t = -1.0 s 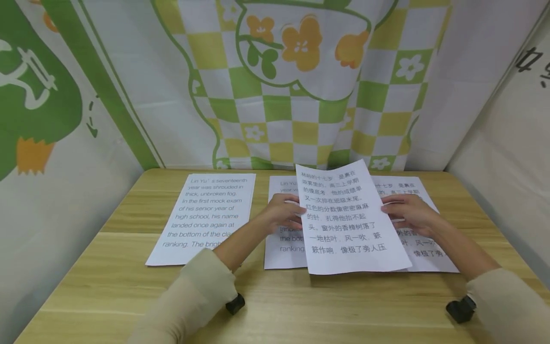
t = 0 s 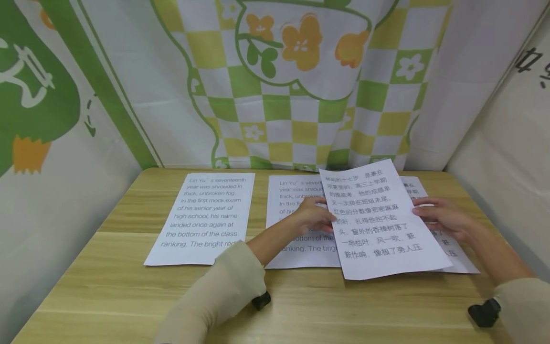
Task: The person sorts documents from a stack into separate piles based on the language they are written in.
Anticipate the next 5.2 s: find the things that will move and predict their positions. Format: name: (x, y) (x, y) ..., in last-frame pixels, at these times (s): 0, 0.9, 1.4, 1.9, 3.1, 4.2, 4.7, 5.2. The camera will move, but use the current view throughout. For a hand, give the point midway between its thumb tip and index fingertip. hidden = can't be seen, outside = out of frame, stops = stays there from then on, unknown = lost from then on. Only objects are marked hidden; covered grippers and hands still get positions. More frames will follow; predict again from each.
white sheet with Chinese text: (378, 219) (406, 216) (407, 219) (404, 220) stops
left hand: (325, 210) (352, 214) (354, 217) (355, 219) (296, 210) (253, 209) stops
right hand: (399, 207) (427, 208) (428, 209) (428, 212) (375, 207) (346, 210) stops

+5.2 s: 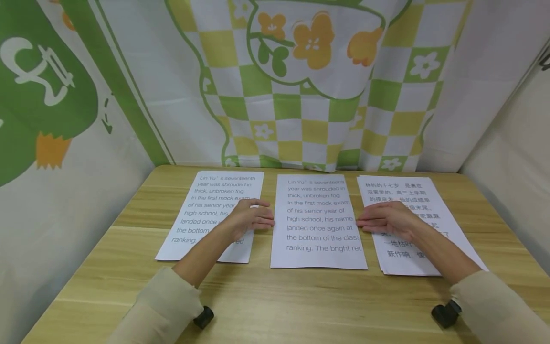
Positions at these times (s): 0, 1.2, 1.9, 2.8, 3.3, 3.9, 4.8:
white sheet with English text: (315, 219) (320, 215) (321, 224) (287, 218) (263, 213) (240, 212) (218, 212)
left hand: (263, 208) (269, 205) (272, 210) (242, 201) (221, 196) (199, 197) (178, 197)
right hand: (354, 210) (342, 211) (344, 210) (315, 207) (293, 204) (269, 203) (251, 209)

